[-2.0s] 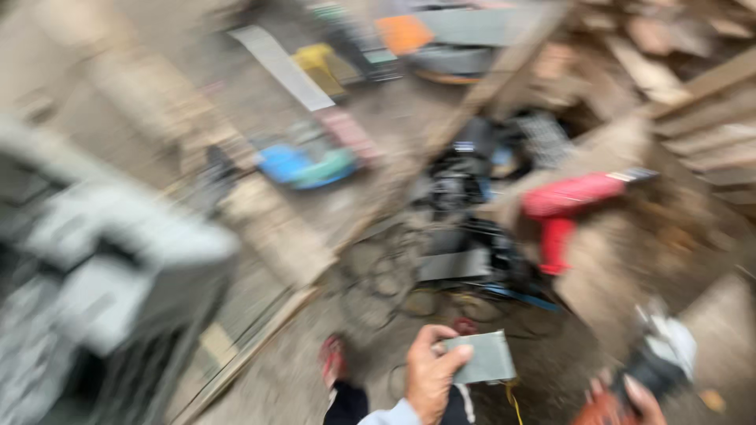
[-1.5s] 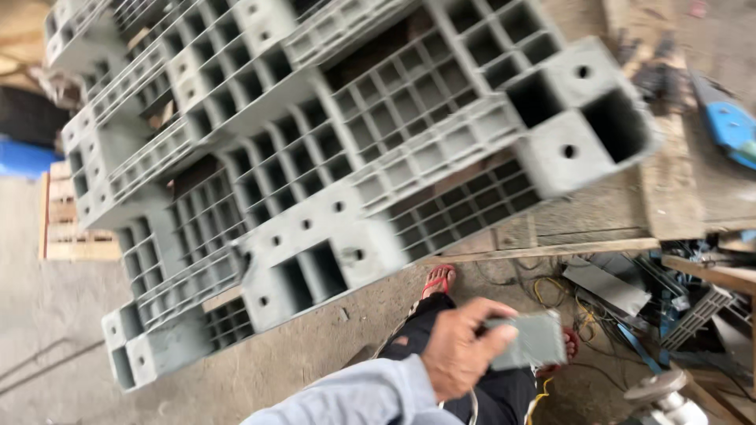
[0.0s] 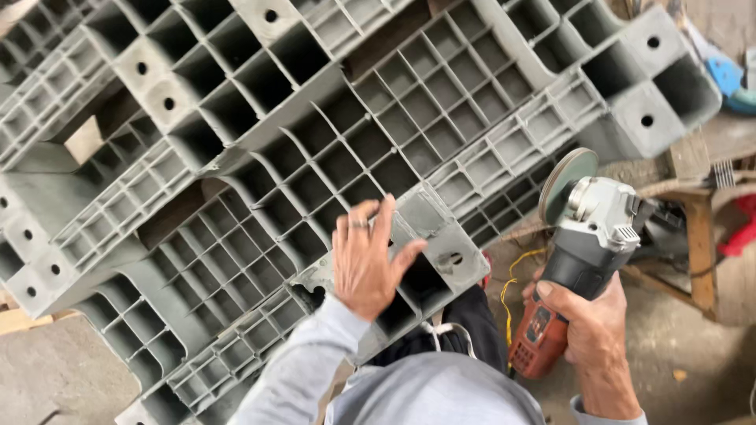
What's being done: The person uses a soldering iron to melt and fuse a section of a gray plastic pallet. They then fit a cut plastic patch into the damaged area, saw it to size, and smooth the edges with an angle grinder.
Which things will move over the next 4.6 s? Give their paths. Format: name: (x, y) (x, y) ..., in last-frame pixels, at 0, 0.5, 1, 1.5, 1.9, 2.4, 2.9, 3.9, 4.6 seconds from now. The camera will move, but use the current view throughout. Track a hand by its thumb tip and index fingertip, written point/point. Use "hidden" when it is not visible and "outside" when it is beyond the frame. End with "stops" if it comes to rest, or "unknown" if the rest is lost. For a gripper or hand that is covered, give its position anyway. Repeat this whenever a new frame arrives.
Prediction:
small gray plastic patch: (413, 218) (407, 206) (407, 210) (450, 246) (453, 251) stops
angle grinder: (579, 262) (550, 303) (548, 308) (527, 315) (518, 309) (511, 311) (517, 312) (512, 316) (512, 318)
left hand: (428, 249)/(395, 206) (412, 230)/(378, 199) (413, 232)/(382, 212) (443, 253)/(439, 244) (448, 254)/(440, 256) (447, 255)/(441, 259) (445, 256)/(441, 261) (440, 273)/(437, 268) (440, 266)/(439, 261)
right hand: (546, 285)/(560, 256) (517, 325)/(545, 296) (513, 325)/(544, 299) (500, 337)/(531, 302) (493, 332)/(525, 298) (491, 332)/(523, 300) (492, 335)/(524, 305) (490, 333)/(520, 303) (488, 334)/(517, 303)

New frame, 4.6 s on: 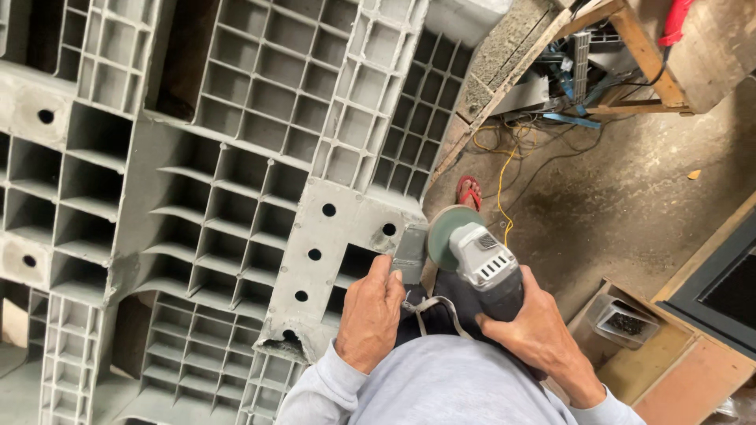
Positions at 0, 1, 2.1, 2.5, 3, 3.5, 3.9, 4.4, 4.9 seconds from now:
angle grinder: (496, 287) (495, 284) (504, 296) (484, 285) (495, 294) (488, 284) (491, 295) (508, 301) (494, 301)
left hand: (399, 272)/(398, 263) (394, 268)/(393, 262) (392, 267)/(395, 269) stops
right hand: (477, 316)/(497, 266) (478, 318)/(500, 272) (487, 324)/(507, 273) (471, 321)/(491, 274) (475, 319)/(496, 268) (474, 317)/(499, 273) (472, 320)/(496, 278) (486, 327)/(513, 282) (475, 324)/(497, 278)

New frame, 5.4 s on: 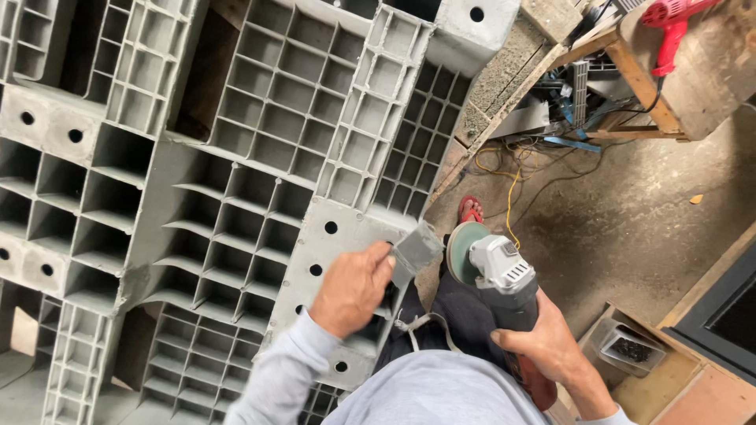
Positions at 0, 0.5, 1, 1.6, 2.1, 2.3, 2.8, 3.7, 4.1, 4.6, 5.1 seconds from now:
small gray plastic patch: (413, 253) (425, 234) (423, 232) (416, 233) (409, 241) (409, 245) (407, 244) (414, 252) (417, 254) (416, 257) (410, 263)
angle grinder: (513, 302) (512, 293) (519, 287) (509, 280) (513, 284) (522, 285) (530, 287) (497, 290) (499, 279) (490, 274) (480, 286)
left hand: (394, 257)/(386, 264) (399, 247)/(392, 241) (395, 248)/(393, 239) (399, 242)/(389, 246) (395, 254)/(392, 260) (405, 269)/(371, 282) (410, 252)/(396, 229) (410, 262)/(408, 273) (410, 265)/(408, 275) stops
right hand: (496, 332)/(504, 282) (528, 315)/(492, 297) (531, 314)/(495, 295) (496, 311)/(500, 260) (496, 317)/(509, 269) (504, 318)/(519, 276) (508, 319)/(523, 279) (482, 315)/(508, 273) (482, 312)/(504, 267) (475, 308)/(498, 266) (472, 311)/(493, 266)

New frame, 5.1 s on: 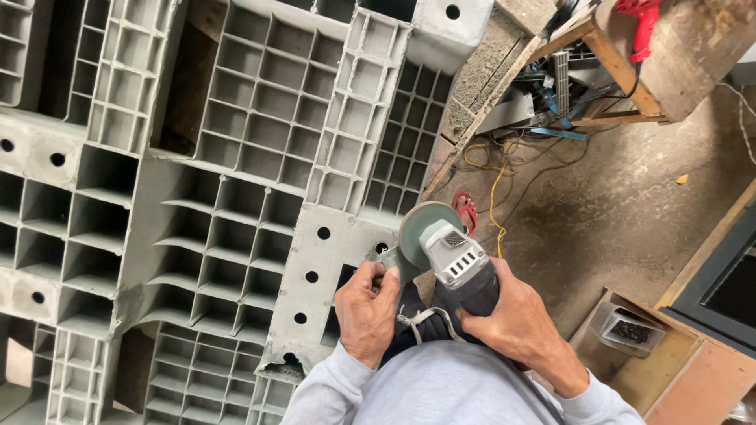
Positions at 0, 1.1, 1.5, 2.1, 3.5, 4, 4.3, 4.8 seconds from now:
small gray plastic patch: (399, 263) (403, 253) (394, 247) (385, 241) (386, 240) (401, 226) (399, 231) (393, 235)
angle grinder: (471, 284) (488, 278) (484, 282) (478, 265) (476, 274) (498, 284) (491, 278) (483, 286)
left hand: (398, 269)/(394, 276) (391, 266)/(389, 279) (377, 248)/(371, 253) (374, 235)/(366, 244) (379, 237)/(368, 247) (390, 242)/(386, 253) (390, 245)/(386, 260) (387, 248)/(382, 265)
right hand: (464, 310)/(484, 263) (470, 309)/(494, 259) (474, 306)/(491, 255) (478, 294)/(485, 238) (476, 295)/(489, 239) (486, 310)/(506, 257) (481, 308)/(499, 258) (478, 311)/(494, 260)

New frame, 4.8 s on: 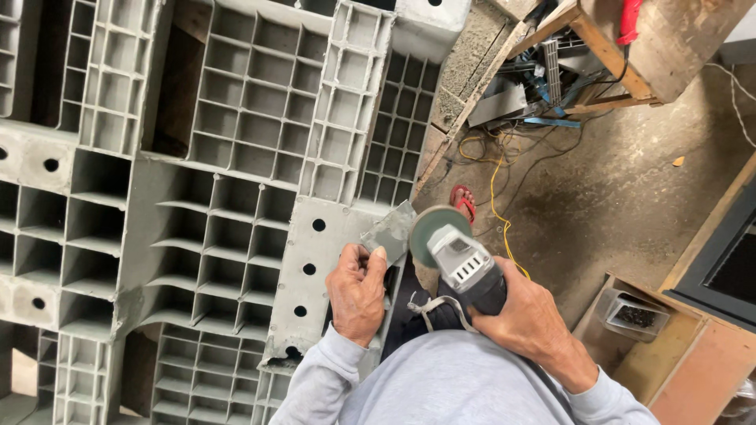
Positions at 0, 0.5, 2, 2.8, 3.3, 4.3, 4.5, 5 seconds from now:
angle grinder: (478, 284) (476, 281) (463, 240) (502, 251) (477, 277) (486, 271) (475, 281) (472, 281)
right hand: (474, 308)/(489, 259) (471, 301)/(489, 250) (459, 278)/(476, 225) (486, 278)/(511, 224) (474, 300)/(491, 246) (473, 301)/(496, 251) (472, 306)/(487, 251) (468, 301)/(484, 250)

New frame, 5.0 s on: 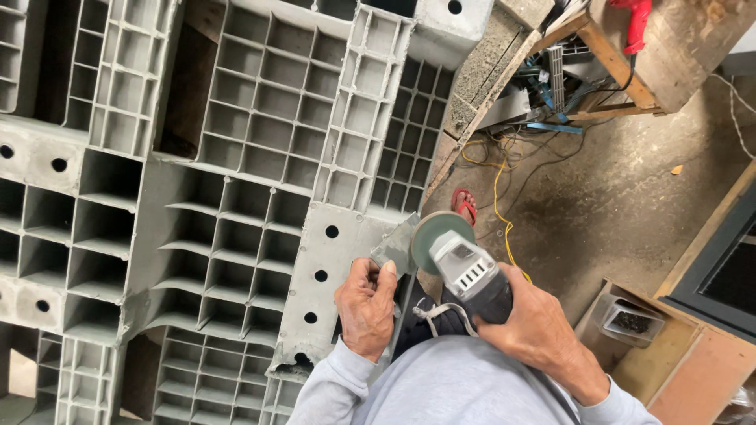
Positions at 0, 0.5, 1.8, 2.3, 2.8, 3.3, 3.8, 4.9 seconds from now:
small gray plastic patch: (397, 246) (402, 249) (404, 250) (401, 252) (405, 235) (408, 232) (405, 230) (392, 220)
angle grinder: (483, 293) (505, 288) (497, 281) (499, 297) (542, 254) (519, 239) (510, 251) (563, 244)
left hand: (392, 262)/(387, 277) (391, 264)/(384, 279) (394, 266)/(386, 279) (389, 265)/(383, 278) (386, 255)/(388, 266) (396, 250)/(397, 263) (397, 250)/(399, 266) (390, 240)/(382, 183)
right hand: (479, 313)/(496, 261) (492, 317)/(512, 271) (488, 321)/(505, 278) (490, 330)/(503, 277) (536, 292)/(550, 241) (524, 279)/(527, 222) (509, 291)/(516, 232) (551, 280)/(554, 232)

